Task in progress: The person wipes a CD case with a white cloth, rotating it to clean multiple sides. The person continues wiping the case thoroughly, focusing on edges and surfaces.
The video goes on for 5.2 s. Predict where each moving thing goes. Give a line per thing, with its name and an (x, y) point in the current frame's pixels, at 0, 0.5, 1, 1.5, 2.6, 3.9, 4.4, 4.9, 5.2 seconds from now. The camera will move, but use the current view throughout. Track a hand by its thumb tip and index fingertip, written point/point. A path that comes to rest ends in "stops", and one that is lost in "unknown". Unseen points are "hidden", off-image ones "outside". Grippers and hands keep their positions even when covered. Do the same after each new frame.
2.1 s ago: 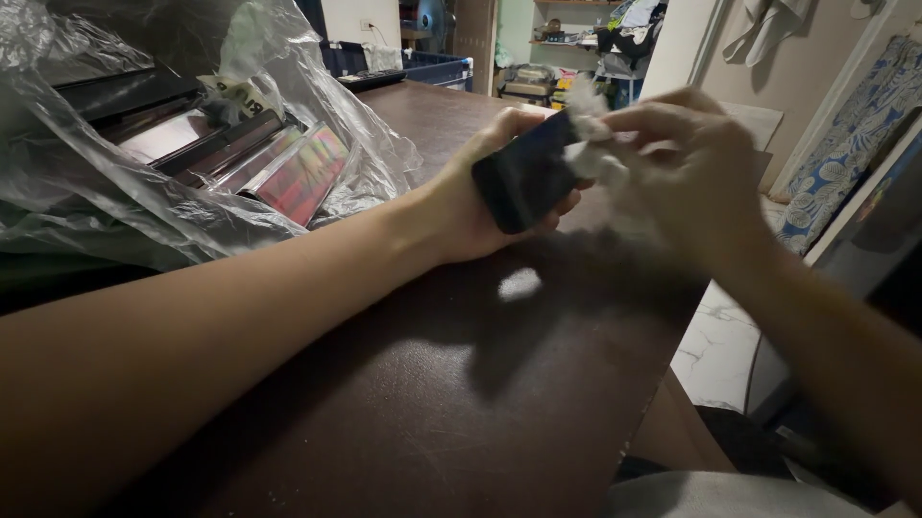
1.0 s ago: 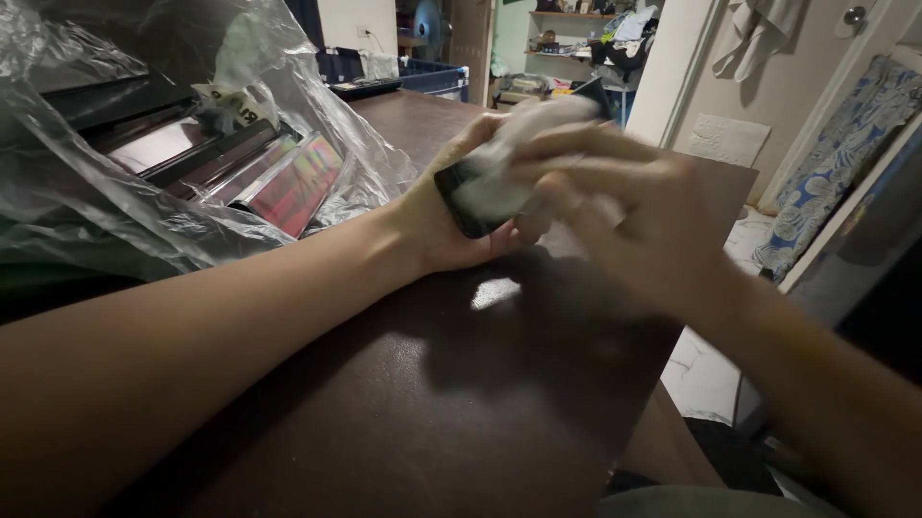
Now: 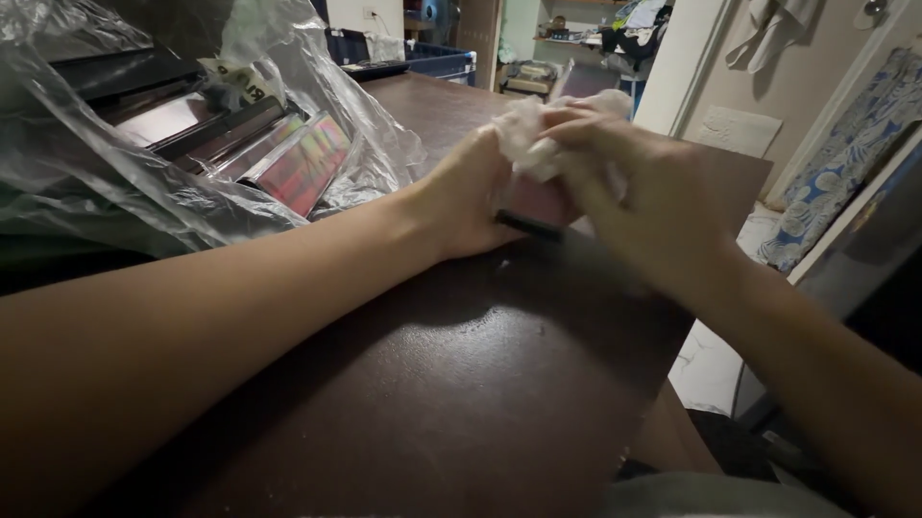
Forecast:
black case with clear lid and red lining: (556, 158) (539, 151) (542, 140) (555, 136) (538, 133) (568, 131) (537, 130) (555, 140) (540, 142)
white wiping cloth: (547, 132) (524, 129) (495, 161) (511, 148) (530, 118) (588, 103) (583, 79) (623, 82) (557, 94)
left hand: (530, 110)/(575, 135) (505, 99)/(557, 127) (525, 113)/(550, 125) (531, 113)/(565, 125) (511, 99)/(552, 117) (548, 95)/(557, 126) (520, 94)/(558, 119) (535, 96)/(594, 132) (534, 111)/(566, 131)
right hand: (560, 168)/(547, 139) (548, 197)/(530, 137) (559, 219)/(524, 146) (564, 203)/(538, 143) (577, 163)/(543, 116) (602, 136)/(564, 107) (596, 146)/(578, 79) (657, 106)/(630, 68) (618, 137)/(577, 99)

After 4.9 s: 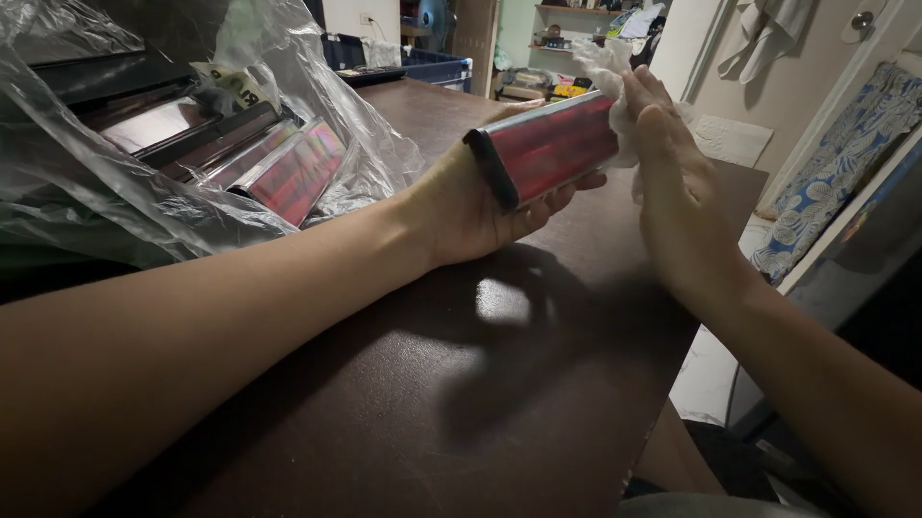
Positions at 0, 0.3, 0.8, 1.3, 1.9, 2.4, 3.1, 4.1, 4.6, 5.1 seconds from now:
black case with clear lid and red lining: (550, 147) (535, 149) (566, 147) (544, 145) (550, 162) (566, 120) (553, 148) (547, 183) (555, 181) (556, 173)
white wiping cloth: (619, 89) (553, 101) (557, 104) (557, 122) (558, 119) (497, 112) (599, 69) (573, 108) (601, 99) (618, 91)
left hand: (531, 103)/(590, 140) (530, 118)/(562, 138) (525, 101)/(558, 147) (519, 103)/(556, 142) (525, 103)/(567, 146) (511, 103)/(554, 129) (525, 104)/(567, 137) (530, 127)/(581, 143) (544, 124)/(586, 151) (537, 115)/(577, 145)
right hand: (654, 114)/(627, 76) (615, 145)/(574, 106) (623, 142)/(581, 110) (641, 154)/(594, 97) (625, 164)/(600, 111) (597, 190)/(560, 110) (597, 140)/(600, 67) (596, 151)/(576, 130) (613, 133)/(605, 104) (627, 136)/(631, 103)

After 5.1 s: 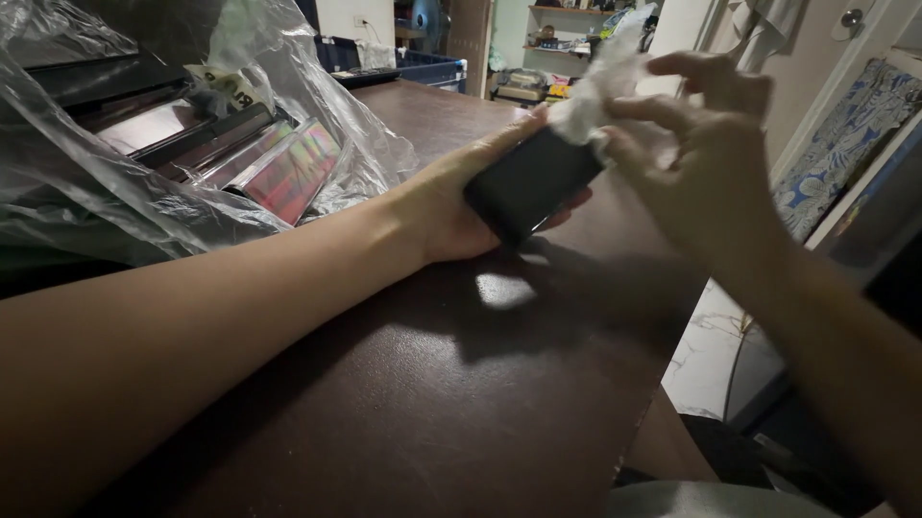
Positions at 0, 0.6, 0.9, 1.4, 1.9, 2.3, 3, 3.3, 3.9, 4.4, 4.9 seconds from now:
black case with clear lid and red lining: (545, 173) (548, 163) (527, 153) (546, 148) (575, 163) (590, 161) (544, 144) (533, 142) (530, 157) (574, 171) (559, 157)
white wiping cloth: (602, 92) (619, 81) (543, 92) (586, 164) (620, 157) (688, 150) (628, 87) (606, 95) (538, 117) (737, 78) (647, 41)
left hand: (525, 117)/(565, 145) (528, 109)/(566, 152) (502, 104)/(547, 136) (551, 111)/(559, 104) (569, 131)/(573, 110) (543, 100)/(553, 122) (491, 91)/(534, 110) (478, 90)/(524, 109) (485, 94)/(531, 114) (531, 108)/(557, 127) (509, 105)/(547, 126)
right hand: (612, 136)/(615, 104) (601, 130)/(604, 107) (577, 143)/(564, 138) (608, 120)/(587, 127) (596, 147)/(601, 157) (697, 105)/(681, 112) (632, 102)/(624, 132) (624, 120)/(610, 142) (602, 166)/(581, 153) (767, 83)/(755, 59) (674, 96)/(672, 104)

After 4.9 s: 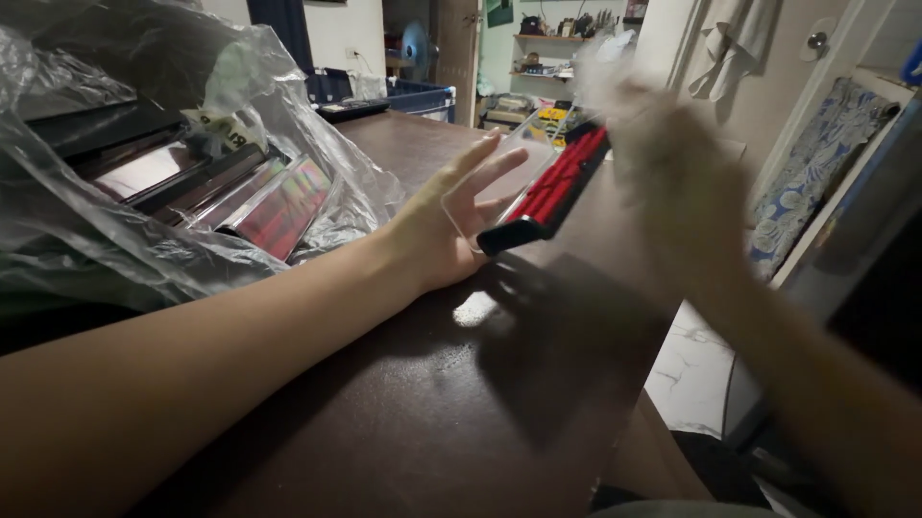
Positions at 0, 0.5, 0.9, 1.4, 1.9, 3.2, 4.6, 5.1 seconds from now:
black case with clear lid and red lining: (539, 187) (521, 194) (538, 189) (501, 182) (548, 200) (547, 229) (551, 226) (549, 221)
white wiping cloth: (611, 81) (600, 144) (639, 129) (554, 170) (583, 194) (538, 210) (559, 201) (570, 164)
left hand: (487, 141)/(527, 157) (483, 141)/(525, 160) (490, 144)/(534, 161) (462, 139)/(503, 151) (521, 144)/(534, 166) (529, 157)/(540, 173) (531, 161)/(543, 180) (529, 155)/(540, 171)
right hand: (640, 130)/(639, 136) (589, 182)/(566, 143) (666, 124)/(642, 120) (605, 177)/(560, 134) (621, 145)/(599, 165) (531, 200)/(541, 236) (574, 210)/(573, 193) (594, 159)/(574, 157)

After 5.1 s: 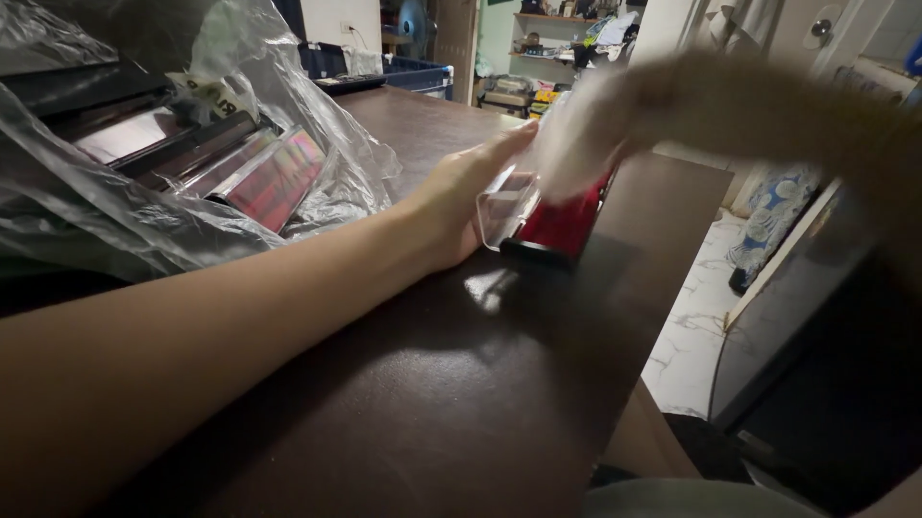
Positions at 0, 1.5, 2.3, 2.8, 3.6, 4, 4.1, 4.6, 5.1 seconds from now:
black case with clear lid and red lining: (550, 199) (539, 180) (566, 190) (563, 192) (562, 195) (562, 197) (572, 198) (562, 187) (564, 185)
white wiping cloth: (576, 138) (527, 151) (591, 92) (569, 128) (539, 186) (545, 191) (564, 170) (524, 234) (630, 85)
left hand: (533, 128)/(542, 146) (500, 111)/(540, 128) (533, 121)/(547, 135) (537, 120)/(550, 139) (534, 122)/(555, 141) (537, 128)/(556, 148) (543, 133)/(559, 152) (532, 131)/(550, 141) (529, 125)/(544, 145)
right hand: (601, 133)/(580, 131) (549, 158)/(525, 145) (594, 133)/(566, 108) (590, 140)/(568, 119) (566, 182)/(549, 181) (566, 186)/(548, 184) (577, 163)/(563, 157) (561, 244)/(534, 230) (652, 74)/(650, 59)

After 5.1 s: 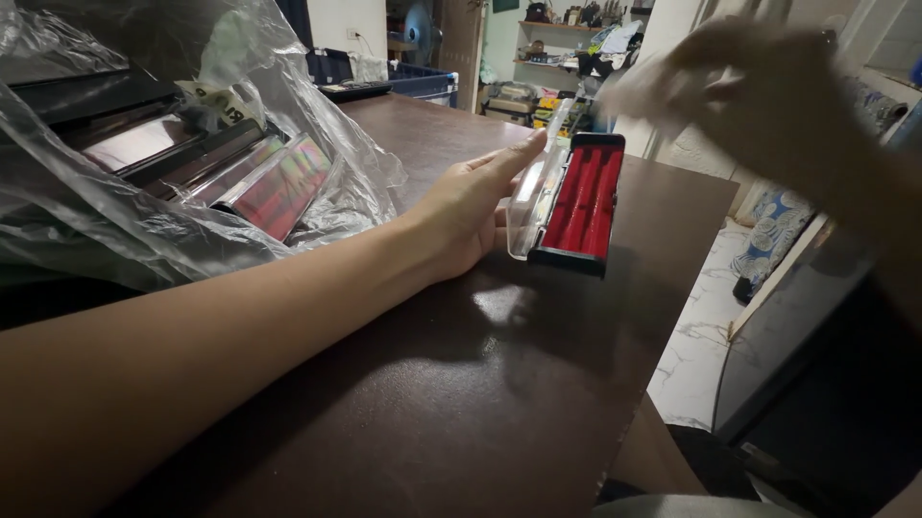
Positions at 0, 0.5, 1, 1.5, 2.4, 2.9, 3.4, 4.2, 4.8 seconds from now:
black case with clear lid and red lining: (571, 196) (566, 202) (562, 199) (562, 191) (558, 191) (547, 186) (524, 203) (532, 203) (511, 182)
white wiping cloth: (637, 98) (574, 158) (552, 191) (605, 127) (582, 215) (603, 149) (550, 174) (583, 159) (517, 143)
left hand: (537, 136)/(551, 156) (535, 145)/(544, 162) (528, 137)/(536, 160) (527, 133)/(531, 156) (528, 142)/(537, 152) (521, 141)/(543, 155) (525, 145)/(553, 167) (531, 146)/(564, 169) (507, 131)/(541, 146)
right hand: (659, 88)/(658, 73) (577, 172)/(578, 159) (579, 176)/(567, 165) (610, 165)/(610, 155) (590, 214)/(575, 204) (623, 132)/(617, 119) (553, 145)/(540, 140) (571, 132)/(557, 141) (528, 223)/(525, 161)

